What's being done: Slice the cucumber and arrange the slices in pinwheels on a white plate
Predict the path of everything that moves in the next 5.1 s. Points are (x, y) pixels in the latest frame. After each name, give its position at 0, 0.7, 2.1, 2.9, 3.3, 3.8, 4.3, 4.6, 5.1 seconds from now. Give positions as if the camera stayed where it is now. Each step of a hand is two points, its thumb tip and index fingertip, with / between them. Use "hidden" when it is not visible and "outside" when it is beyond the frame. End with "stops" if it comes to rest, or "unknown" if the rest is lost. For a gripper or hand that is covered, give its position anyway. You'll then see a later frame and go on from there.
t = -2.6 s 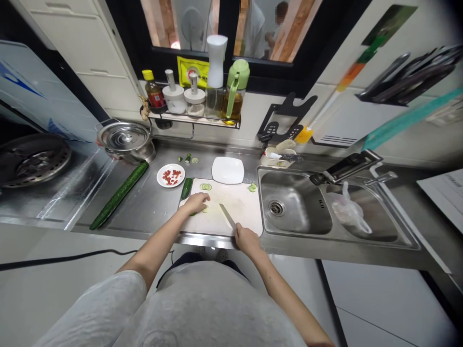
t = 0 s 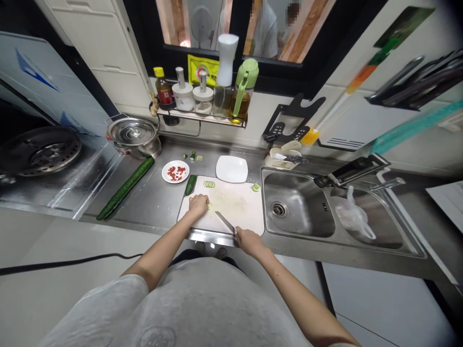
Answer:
kitchen knife: (228, 224) (230, 225) (237, 223) (236, 220) (232, 218) (222, 214) stops
cucumber slice: (211, 207) (207, 205) (196, 208) (196, 208) hidden hidden hidden hidden hidden
cucumber slice: (211, 184) (211, 184) (212, 184) (213, 191) (211, 203) stops
left hand: (205, 205)/(207, 203) (206, 205)/(205, 203) (210, 186)/(211, 182) (213, 191)/(212, 189) (205, 203)/(207, 200) (205, 200)/(208, 199) stops
right hand: (238, 235)/(237, 234) (238, 236)/(237, 237) (244, 234)/(244, 235) (243, 232)/(243, 233) (238, 229)/(238, 230) (231, 222)/(230, 221) stops

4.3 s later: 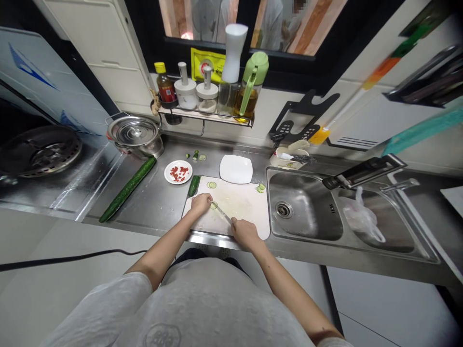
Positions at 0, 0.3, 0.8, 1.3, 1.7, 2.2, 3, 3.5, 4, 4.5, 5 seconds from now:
kitchen knife: (226, 217) (225, 216) (226, 217) (229, 221) (233, 226) (235, 227) (235, 227) (243, 224) (244, 222) (240, 220) (226, 219)
cucumber slice: (214, 205) (214, 205) (214, 205) (214, 206) (215, 206) (207, 211) (198, 210) (198, 210) (198, 210) hidden hidden
cucumber slice: (213, 185) (213, 185) (213, 185) (213, 185) (213, 185) (213, 185) (213, 185) (214, 184) (214, 185) (215, 205) (213, 207)
left hand: (208, 201)/(212, 201) (209, 200)/(212, 201) (208, 201)/(212, 201) (209, 203)/(212, 201) (211, 203)/(213, 203) (204, 211)/(204, 207) (199, 201)/(199, 200) (212, 185)/(213, 180) (211, 184)/(214, 183) (212, 203)/(215, 200) (209, 206)/(212, 201)
right hand: (235, 225)/(233, 224) (235, 224)/(232, 223) (237, 227)/(232, 224) (240, 234)/(236, 231) (244, 239)/(243, 239) (244, 240)/(242, 240) (244, 240)/(242, 240) (251, 238)/(251, 238) (252, 237)/(252, 236) (247, 232)/(247, 234) (234, 228)/(233, 227)

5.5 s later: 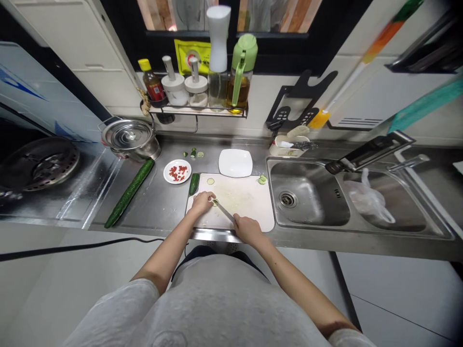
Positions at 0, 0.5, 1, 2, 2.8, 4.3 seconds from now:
kitchen knife: (228, 214) (227, 214) (226, 214) (235, 222) (239, 220) (246, 218)
cucumber slice: (216, 202) (215, 202) (215, 203) (217, 204) (201, 207) (200, 208)
cucumber slice: (211, 181) (211, 181) (211, 181) (211, 181) (211, 181) (217, 189)
left hand: (212, 203)/(215, 198) (211, 202)/(215, 198) (211, 202)/(215, 198) (213, 203)/(214, 201) (196, 206)/(198, 205) (214, 187)/(214, 186)
right hand: (236, 221)/(236, 221) (236, 222)/(235, 221) (237, 223)/(234, 221) (246, 233)/(245, 233) (249, 230)/(248, 232) (254, 230)/(254, 231)

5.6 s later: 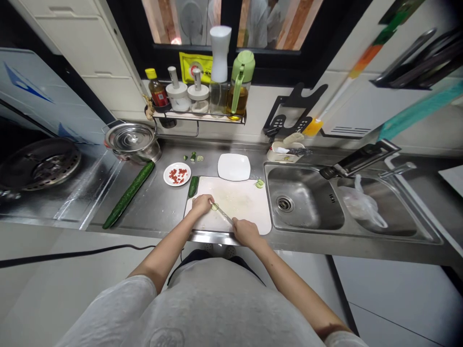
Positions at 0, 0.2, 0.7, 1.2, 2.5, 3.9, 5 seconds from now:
kitchen knife: (227, 217) (226, 217) (226, 216) (229, 219) (252, 213) (263, 207) (264, 207)
cucumber slice: (215, 206) (215, 207) (215, 207) (215, 207) hidden (200, 210) (200, 210)
right hand: (236, 226)/(234, 225) (236, 225)/(234, 225) (237, 228)/(233, 225) (239, 232)/(235, 228) (254, 220)/(254, 221) (264, 202)/(268, 201) (242, 169)/(246, 171)

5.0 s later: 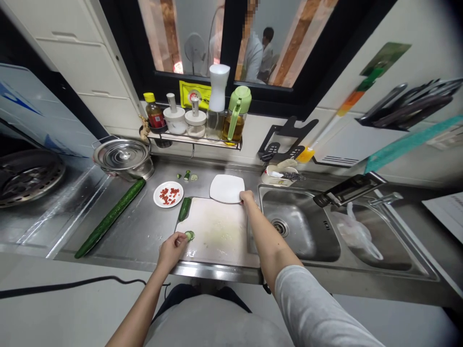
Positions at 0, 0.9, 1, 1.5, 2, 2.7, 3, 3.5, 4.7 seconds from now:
white square plate: (227, 188) (222, 233) stops
cucumber slice: (190, 235) (188, 235) (188, 235) (188, 236) (189, 236) (210, 237) (212, 240) (216, 231) (218, 229)
left hand: (186, 238)/(186, 238) (186, 239)/(185, 232) (186, 239)/(185, 231) (185, 238)/(184, 232) (186, 238)/(186, 235) (208, 236)/(209, 228) (213, 237)/(213, 227) (214, 226)/(212, 229) (219, 227)/(213, 219)
right hand: (236, 191)/(239, 192) (238, 232)/(241, 238) (238, 233)/(241, 239) (238, 237)/(239, 237) (239, 238)/(241, 233) (216, 236)/(213, 235) (216, 237)/(214, 238) (221, 230)/(218, 232) (222, 229)/(221, 231)

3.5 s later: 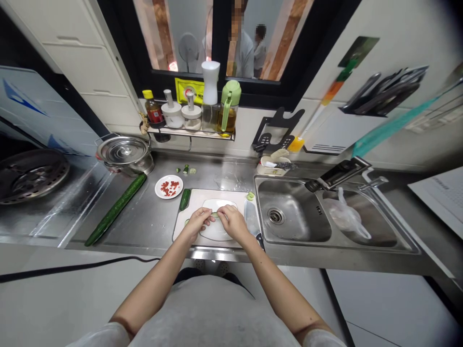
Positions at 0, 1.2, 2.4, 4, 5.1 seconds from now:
cucumber slice: (187, 223) (187, 223) (187, 223) (187, 223) (204, 222)
cucumber slice: (215, 214) (217, 211) (220, 205) stops
left hand: (213, 209)/(211, 213) (218, 209)/(212, 203) (215, 204)/(217, 197) (184, 220)/(183, 218) (204, 220)/(202, 219)
right hand: (219, 213)/(217, 215) (221, 212)/(219, 214) (222, 205)/(222, 206) (239, 220)/(238, 216) (214, 223)/(211, 220)

